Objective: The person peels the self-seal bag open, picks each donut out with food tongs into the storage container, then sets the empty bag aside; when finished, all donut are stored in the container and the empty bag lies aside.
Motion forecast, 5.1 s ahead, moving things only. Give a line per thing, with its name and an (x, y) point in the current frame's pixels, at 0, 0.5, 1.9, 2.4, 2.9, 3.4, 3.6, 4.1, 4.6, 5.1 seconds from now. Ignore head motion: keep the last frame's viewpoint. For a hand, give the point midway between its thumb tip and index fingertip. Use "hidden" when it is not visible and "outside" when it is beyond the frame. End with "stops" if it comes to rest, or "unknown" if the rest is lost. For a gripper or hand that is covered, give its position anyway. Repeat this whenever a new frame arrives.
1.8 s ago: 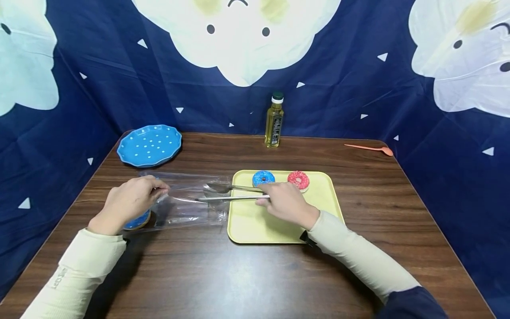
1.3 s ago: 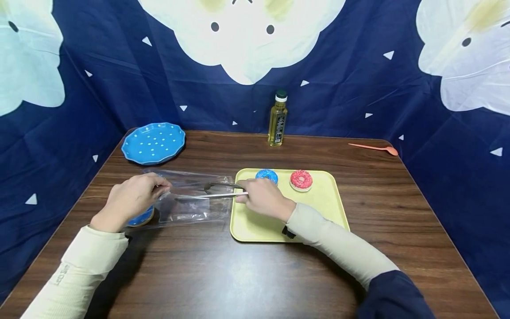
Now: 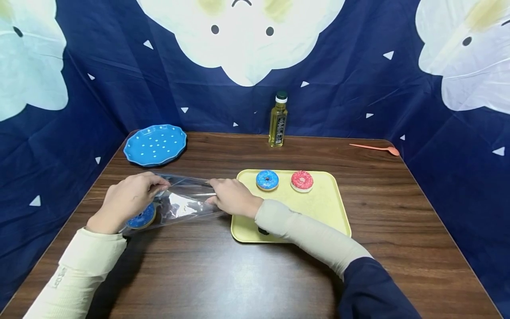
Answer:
metal food tongs: (191, 190) (193, 190) (198, 185) (209, 188) (204, 188) (219, 188) (225, 192) (238, 190) (251, 192) (269, 195)
blue donut with dense sprinkles: hidden hidden (165, 182) (174, 188) (173, 187) (186, 189) (193, 192) (204, 189) (216, 192) (231, 193)
right hand: (199, 192) (203, 190) (211, 189) (221, 193) (212, 191) (229, 193) (236, 195) (249, 193) (263, 197) (281, 200)

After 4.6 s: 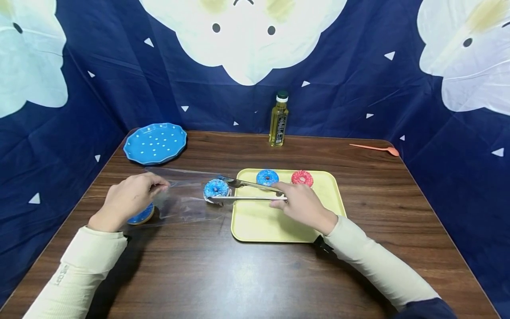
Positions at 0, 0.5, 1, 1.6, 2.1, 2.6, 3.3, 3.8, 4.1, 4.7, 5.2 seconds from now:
metal food tongs: (252, 191) (269, 194) (281, 201) (299, 211) (308, 213) (310, 210) (300, 202) (279, 193) (265, 191) (245, 187) (221, 190)
blue donut with dense sprinkles: (216, 191) (232, 192) (242, 198) (259, 209) (267, 212) stops
right hand: (264, 196) (281, 200) (294, 207) (313, 217) (322, 219) (324, 215) (313, 205) (289, 195) (276, 193) (252, 188) (231, 190)

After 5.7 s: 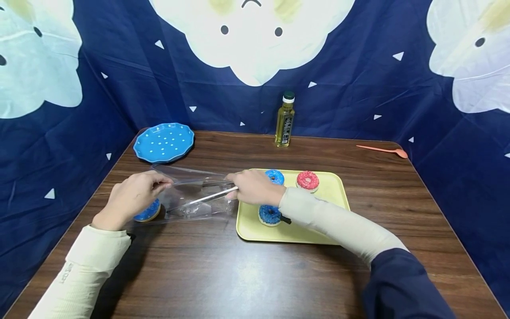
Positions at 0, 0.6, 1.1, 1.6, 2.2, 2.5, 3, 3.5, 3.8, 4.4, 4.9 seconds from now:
metal food tongs: (213, 190) (199, 190) (200, 187) (196, 190) (216, 189) (217, 189) (213, 190) (228, 188) (239, 186) (264, 186) (280, 191)
blue glazed donut: (147, 210) (147, 210) (149, 207) (150, 206) (174, 199) (177, 200) (179, 200) (193, 195) (204, 192) (226, 186) (241, 189)
right hand: (218, 189) (202, 190) (203, 188) (198, 191) (224, 188) (224, 188) (218, 189) (236, 188) (248, 187) (275, 189) (292, 195)

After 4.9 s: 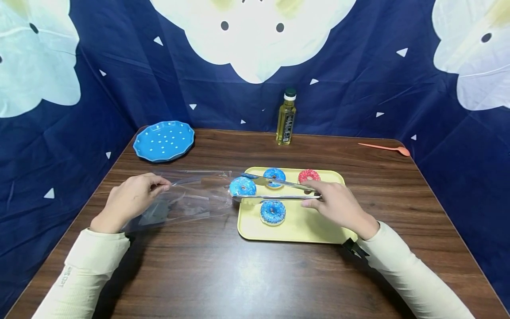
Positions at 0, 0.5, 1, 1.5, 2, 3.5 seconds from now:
metal food tongs: (281, 191) (303, 196) (319, 201) (334, 206) (349, 213) (365, 208)
blue glazed donut: (242, 189) (262, 190) (276, 194) (290, 197) (304, 203) (314, 213)
left hand: (160, 187) (161, 187) (162, 187) (164, 187) (164, 187) (176, 199)
right hand: (294, 194) (317, 202) (332, 210) (348, 214) (361, 221) (379, 217)

